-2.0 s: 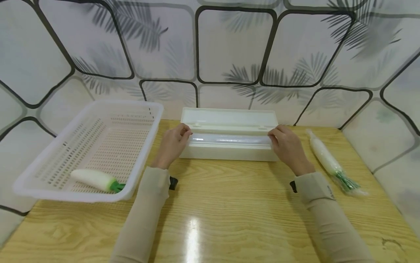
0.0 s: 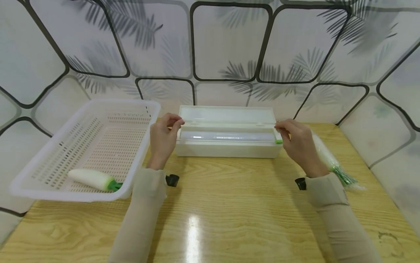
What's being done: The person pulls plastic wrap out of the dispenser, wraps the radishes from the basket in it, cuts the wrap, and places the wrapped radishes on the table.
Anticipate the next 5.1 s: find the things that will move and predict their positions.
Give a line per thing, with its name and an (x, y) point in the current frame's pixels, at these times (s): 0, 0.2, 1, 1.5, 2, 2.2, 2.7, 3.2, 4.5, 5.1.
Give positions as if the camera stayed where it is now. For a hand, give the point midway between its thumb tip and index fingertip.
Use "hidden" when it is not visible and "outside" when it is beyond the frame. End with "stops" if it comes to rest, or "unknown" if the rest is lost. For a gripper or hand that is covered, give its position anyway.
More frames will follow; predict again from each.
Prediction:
clear plastic wrap sheet: (229, 129) (229, 129) (232, 130) (232, 129) (234, 129) (234, 129) (237, 125) (239, 120) (233, 182) (230, 190)
left hand: (182, 120) (180, 120) (178, 120) (175, 117) (171, 115) (168, 113) (164, 105) (160, 92) (166, 218) (175, 240)
right hand: (276, 127) (278, 127) (285, 128) (291, 128) (301, 126) (306, 125) (317, 117) (334, 104) (308, 222) (279, 242)

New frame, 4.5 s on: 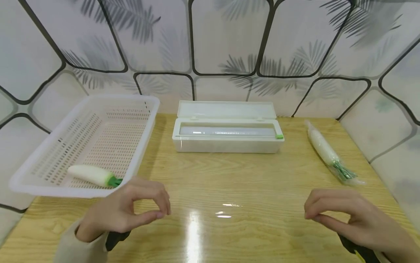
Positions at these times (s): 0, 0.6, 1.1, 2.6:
clear plastic wrap sheet: (233, 179) (230, 186) (230, 189) (228, 195)
left hand: (166, 215) (175, 236) (181, 234) (165, 179)
right hand: (308, 218) (278, 237) (277, 239) (269, 181)

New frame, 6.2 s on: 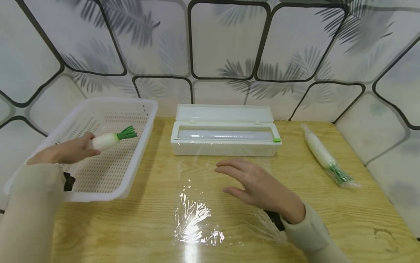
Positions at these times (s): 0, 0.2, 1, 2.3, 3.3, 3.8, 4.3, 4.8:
white radish with green top: hidden hidden (110, 124) (170, 137) (208, 156) (214, 161) (223, 159) (226, 173)
right hand: (219, 180) (220, 179) (228, 172) (235, 164) (234, 156) (237, 164) (247, 163) (250, 179)

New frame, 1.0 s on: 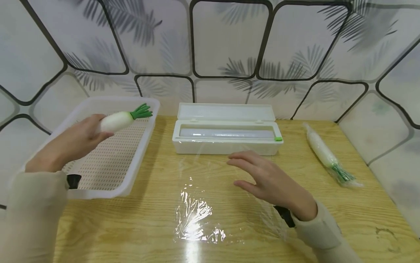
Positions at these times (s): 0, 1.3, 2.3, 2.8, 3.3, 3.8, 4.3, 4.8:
white radish with green top: (113, 123) (172, 135) (210, 155) (215, 160) (225, 158) (228, 172) (232, 186) (231, 192)
left hand: (110, 125) (169, 140) (204, 157) (209, 162) (198, 160) (203, 172) (209, 189) (208, 193)
right hand: (229, 171) (237, 163) (236, 155) (238, 163) (248, 162) (252, 178) (254, 190) (252, 195)

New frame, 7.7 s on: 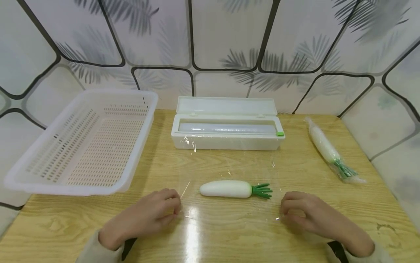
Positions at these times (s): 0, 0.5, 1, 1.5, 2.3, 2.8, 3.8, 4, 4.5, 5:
white radish with green top: (232, 189) (232, 189) (232, 189) (232, 189) (232, 189) (232, 189) (232, 187) (232, 186) (232, 186) (231, 179)
clear plastic wrap sheet: (230, 183) (229, 173) (230, 171) (230, 170) (230, 171) (230, 172) (230, 171) (230, 170) (230, 170) (230, 165)
left hand: (175, 215) (178, 195) (178, 185) (179, 174) (180, 184) (179, 184) (199, 188) (201, 186) (203, 183) (205, 176)
right hand: (281, 217) (283, 193) (284, 182) (280, 177) (273, 187) (277, 184) (258, 193) (258, 194) (257, 190) (257, 182)

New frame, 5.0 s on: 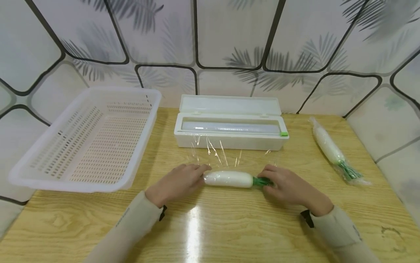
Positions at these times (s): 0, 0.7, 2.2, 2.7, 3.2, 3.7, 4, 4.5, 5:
white radish with green top: (234, 179) (232, 170) (231, 155) (231, 155) stops
clear plastic wrap sheet: (232, 165) (231, 161) (231, 151) (231, 151) (235, 153) stops
left hand: (207, 176) (210, 169) (207, 152) (207, 153) (208, 152) (217, 140) (229, 137) (249, 134) (268, 133)
right hand: (259, 183) (259, 169) (261, 155) (261, 154) (273, 149) (285, 140) (279, 137) (277, 133) (279, 131)

